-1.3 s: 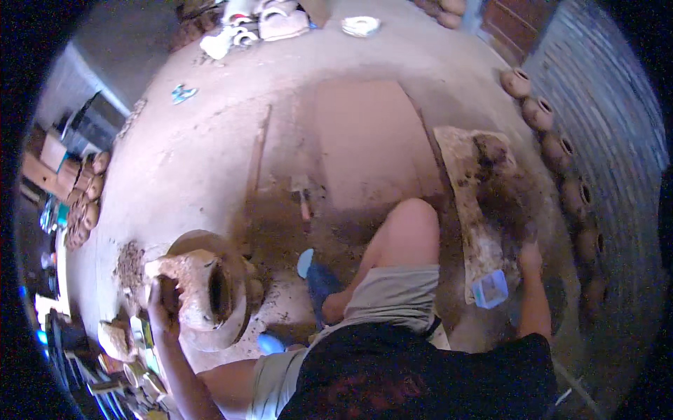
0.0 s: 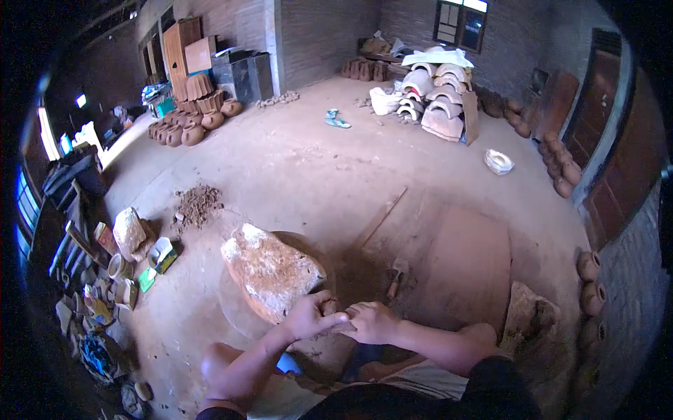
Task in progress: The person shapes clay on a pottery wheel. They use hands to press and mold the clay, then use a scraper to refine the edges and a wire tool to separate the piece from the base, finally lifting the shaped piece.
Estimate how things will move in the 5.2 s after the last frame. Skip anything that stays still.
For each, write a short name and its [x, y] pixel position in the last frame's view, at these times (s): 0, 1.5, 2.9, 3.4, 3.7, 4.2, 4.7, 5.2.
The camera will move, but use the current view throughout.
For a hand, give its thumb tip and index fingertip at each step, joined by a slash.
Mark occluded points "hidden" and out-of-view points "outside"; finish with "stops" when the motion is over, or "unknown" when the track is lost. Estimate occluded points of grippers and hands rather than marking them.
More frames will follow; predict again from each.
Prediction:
clay-stained white plaster mold: [271, 273] [296, 278] [299, 277] [299, 279] [295, 281] [313, 274] [313, 274] [289, 275]
lump of brown clay: [331, 310] [267, 265] [275, 270] [275, 271] [273, 272] [288, 279] [313, 291] [262, 265]
small roll of brown clay: hidden hidden hidden hidden hidden hidden [339, 298] [322, 285]
left hand: [347, 320]/[334, 306] [280, 268]/[261, 259] [283, 277]/[268, 261] [286, 278]/[269, 263] [286, 277]/[268, 264] [304, 283]/[293, 275] [324, 294]/[317, 289] [275, 262]/[260, 254]
right hand: [338, 338]/[346, 315] [304, 312]/[301, 313] [300, 333]/[286, 322] [312, 314]/[316, 315] [306, 320]/[315, 323] [328, 294]/[334, 282] [331, 305]/[336, 291] [321, 289]/[322, 282]

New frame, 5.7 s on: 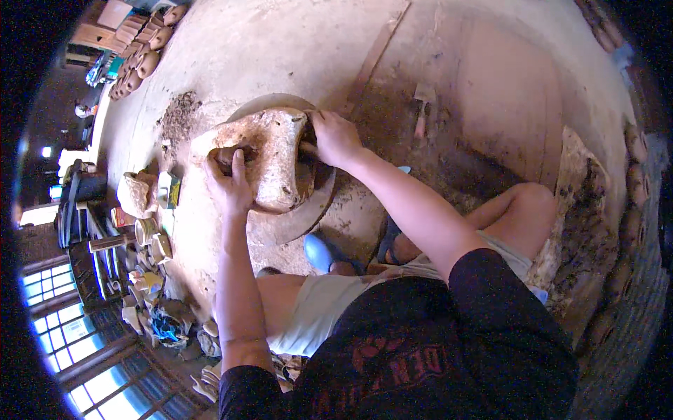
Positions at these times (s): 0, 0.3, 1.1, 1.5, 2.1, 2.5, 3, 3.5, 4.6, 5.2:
clay-stained white plaster mold: [260, 156] [261, 155] [258, 159] [262, 159] [260, 157] [245, 161] stops
lump of brown clay: [227, 157] [229, 156] [226, 158] [228, 156] [225, 156] [316, 182] [317, 185] hidden [201, 188] [201, 188]
small roll of brown clay: hidden hidden [318, 135] [322, 127] [330, 159] [337, 186] [355, 183] [339, 179] [324, 202] [382, 209]
left hand: [240, 152]/[222, 149] [239, 151]/[227, 151] [237, 156]/[223, 150] [240, 154]/[226, 147] [241, 153]/[223, 147] [326, 171]/[307, 144] [332, 170]/[317, 142] [272, 157]/[259, 142] [257, 202]/[301, 116] [332, 263]/[334, 139]
right hand: [305, 140]/[314, 116] [305, 137]/[315, 121] [308, 152]/[316, 130] [319, 142]/[325, 126] [316, 194]/[319, 175] [339, 207]/[342, 180] [345, 198]/[348, 170] [325, 181]/[333, 186] [347, 218]/[322, 128] [397, 163]/[357, 127]

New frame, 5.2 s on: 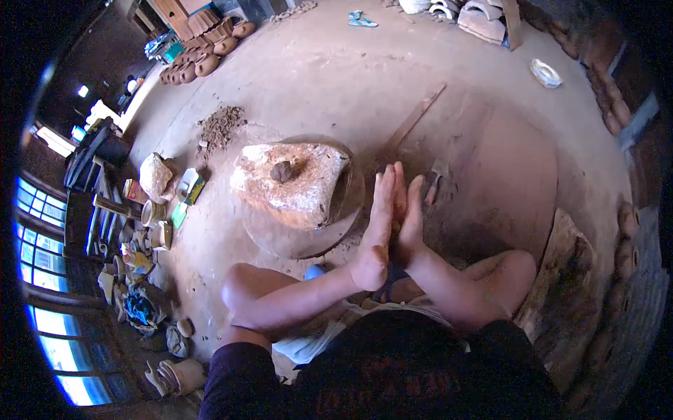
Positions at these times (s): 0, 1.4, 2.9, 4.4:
small roll of brown clay: [397, 224] [360, 196] [339, 198] [335, 212]
left hand: [366, 236]/[379, 169] [302, 170]/[270, 146] [294, 179]/[273, 157] [292, 180]/[273, 160]
right hand: [412, 198]/[389, 172] [349, 195]/[345, 192] [338, 172]/[333, 180] [325, 219]/[324, 214]

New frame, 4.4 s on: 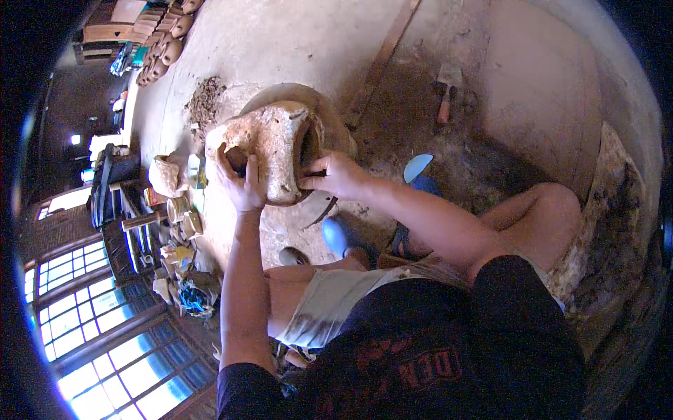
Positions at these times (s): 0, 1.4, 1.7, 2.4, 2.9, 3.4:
small roll of brown clay: [316, 173] [327, 219] [333, 182] hidden hidden hidden
right hand: [304, 187]/[305, 178] [306, 217]/[295, 202] [326, 172]/[323, 168] [319, 146]/[330, 143] [316, 168]/[319, 164] [331, 169]/[346, 166]

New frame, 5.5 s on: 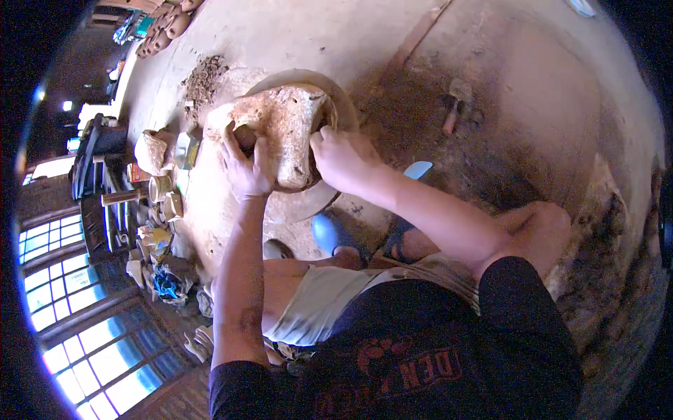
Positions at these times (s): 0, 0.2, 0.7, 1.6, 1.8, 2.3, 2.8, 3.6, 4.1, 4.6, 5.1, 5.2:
clay-stained white plaster mold: [271, 134] [274, 133] [277, 133] [279, 131] [275, 126] [275, 126] [275, 126] [275, 126] [281, 129] stops
lump of brown clay: [245, 138] [247, 140] [245, 136] [237, 126] [250, 123] [324, 194] [325, 175] [310, 157] [239, 131] [244, 128] [251, 127] [249, 127]
small roll of brown clay: hidden hidden [349, 155] [358, 169] [383, 145] hidden hidden hidden hidden hidden hidden hidden
left hand: [263, 141]/[235, 124] [266, 138]/[235, 122] [261, 140]/[233, 119] [251, 128]/[231, 114] [269, 128]/[252, 113] [314, 165]/[357, 159] [318, 169]/[348, 172] [314, 174]/[307, 135] [247, 129]/[227, 120] [254, 128]/[238, 117] [259, 130]/[243, 118] [261, 130]/[241, 115]
right hand: [321, 155]/[325, 145] [335, 180]/[337, 172] [334, 139]/[336, 149] [342, 153]/[352, 169] [371, 125]/[368, 134] [316, 220]/[314, 158] [314, 191]/[319, 150] [328, 175]/[337, 177] [319, 184]/[317, 173] [311, 192]/[310, 182] [324, 174]/[323, 174] [323, 172]/[322, 172]

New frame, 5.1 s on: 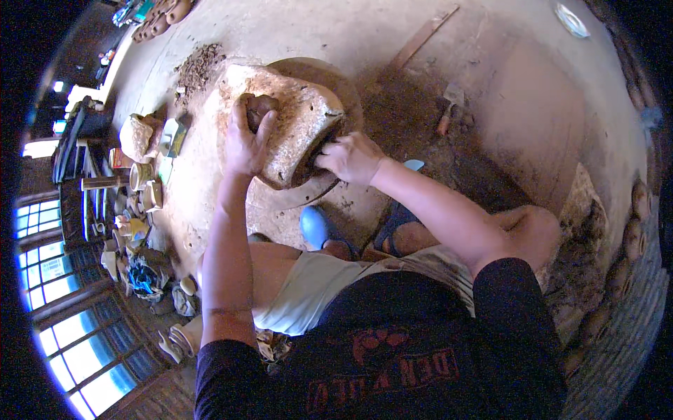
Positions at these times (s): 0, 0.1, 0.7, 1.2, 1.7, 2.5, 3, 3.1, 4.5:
clay-stained white plaster mold: [286, 123] [284, 123] [281, 122] [282, 126] [286, 125] [285, 124] [284, 121] [281, 123] [252, 114]
lump of brown clay: [261, 109] [259, 110] [260, 108] [259, 108] [263, 109] [266, 108] [262, 107] [259, 109] [327, 141]
left hand: [269, 114]/[254, 100] [271, 114]/[252, 97] [271, 114]/[248, 95] [273, 110]/[247, 95] [279, 110]/[246, 99] [282, 107]/[249, 99] [278, 109]/[251, 96] [274, 111]/[248, 98] [318, 118]/[328, 147]
right hand: [327, 166]/[326, 165] [327, 163]/[325, 164] [338, 179]/[325, 156] [338, 175]/[334, 153] [338, 150]/[340, 147] [332, 168]/[340, 169] [344, 142]/[344, 131] [342, 159]/[341, 146] [335, 162]/[340, 126]

